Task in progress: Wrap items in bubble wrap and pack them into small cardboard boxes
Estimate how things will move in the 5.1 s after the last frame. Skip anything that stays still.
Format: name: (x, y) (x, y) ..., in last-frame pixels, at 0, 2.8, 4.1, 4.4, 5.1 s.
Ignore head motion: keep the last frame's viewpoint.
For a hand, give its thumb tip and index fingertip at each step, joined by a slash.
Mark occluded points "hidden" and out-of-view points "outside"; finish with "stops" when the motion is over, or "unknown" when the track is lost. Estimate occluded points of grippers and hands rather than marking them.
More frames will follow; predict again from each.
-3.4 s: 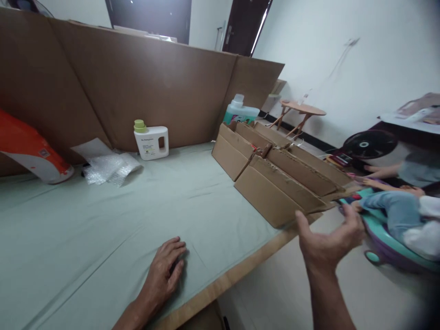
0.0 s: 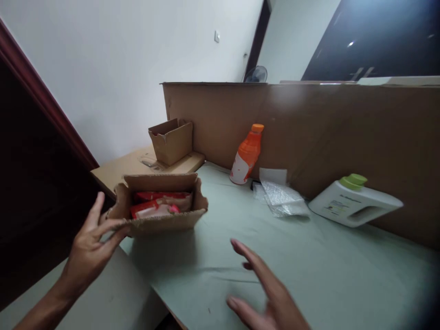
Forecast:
small cardboard box with red and pink packets: (159, 207) (249, 223) (255, 222) stops
short bubble wrap piece: (283, 199) (353, 230) outside outside outside
left hand: (126, 223)/(126, 222) (228, 235)/(219, 222) (273, 317)/(265, 279) outside/(280, 321) (222, 240)/(210, 215)
right hand: (228, 295)/(233, 247) (416, 270)/(401, 258) outside outside (344, 321)/(327, 304)

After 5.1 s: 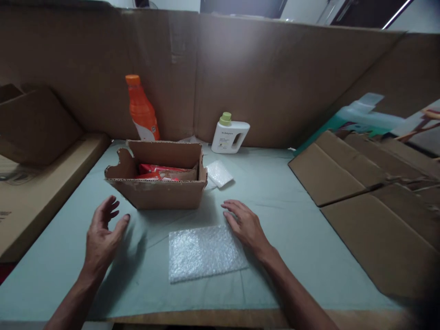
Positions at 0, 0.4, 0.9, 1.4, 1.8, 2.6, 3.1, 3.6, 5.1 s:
small cardboard box with red and pink packets: (162, 180) (162, 180) (182, 189) (186, 181) stops
short bubble wrap piece: (206, 252) (206, 252) (206, 252) (206, 252) (206, 252) (204, 289) (207, 283) (204, 264) (204, 279)
left hand: (129, 214)/(114, 197) (137, 207)/(121, 192) (159, 213)/(153, 208) (164, 241)/(163, 217) (170, 260)/(178, 246) (194, 241)/(203, 224) (187, 323)/(201, 306) (193, 282)/(196, 259) (205, 291)/(205, 266)
right hand: (225, 213)/(218, 209) (213, 181)/(205, 174) (207, 211)/(206, 194) (220, 228)/(216, 212) (249, 253)/(240, 241) (221, 323)/(216, 285) (234, 318)/(219, 299) (215, 315)/(202, 296) (210, 274)/(206, 268)

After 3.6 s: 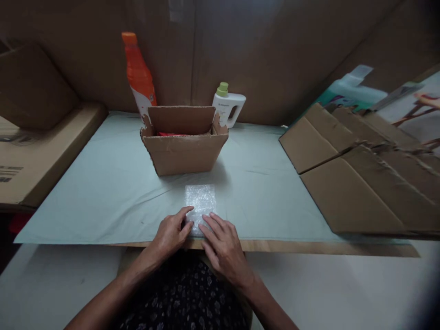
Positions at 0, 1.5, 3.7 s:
short bubble wrap piece: (200, 207) (200, 214) (210, 144)
left hand: (190, 221)/(193, 208) (200, 220)/(201, 209) (169, 156)/(178, 149)
right hand: (207, 239)/(198, 227) (205, 213)/(201, 211) (212, 141)/(209, 138)

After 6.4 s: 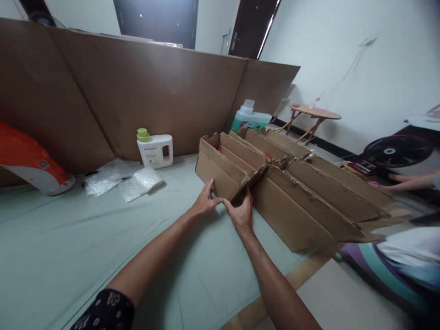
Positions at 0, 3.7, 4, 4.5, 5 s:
small cardboard box with white and red packet: hidden (51, 301) (60, 247) (69, 232) (69, 232)
long bubble wrap piece: (141, 184) (141, 184) (141, 184) (186, 194) (236, 229)
right hand: (224, 196)/(246, 183) (163, 291)/(164, 245) (132, 251)/(129, 223) (189, 195)/(197, 190) (245, 225)/(246, 218)

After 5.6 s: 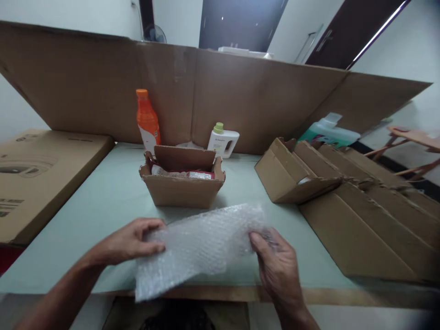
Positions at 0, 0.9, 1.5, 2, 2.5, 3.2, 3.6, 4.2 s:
small cardboard box with white and red packet: (183, 180) (203, 194) (197, 166) stops
long bubble wrap piece: (203, 246) (183, 230) (183, 230) (178, 230) (182, 231) (177, 233) (184, 246) (189, 286)
left hand: (171, 248)/(169, 245) (174, 218)/(174, 218) (176, 187)/(174, 180) (145, 230)/(145, 215) (144, 224)/(149, 217) (156, 240)/(157, 222) (139, 239)/(142, 237) (158, 274)/(187, 256)
right hand: (251, 231)/(247, 233) (224, 211)/(222, 208) (213, 186)/(216, 185) (218, 217)/(218, 209) (226, 222)/(228, 212) (229, 227)/(228, 213) (220, 245)/(219, 242) (201, 318)/(198, 293)

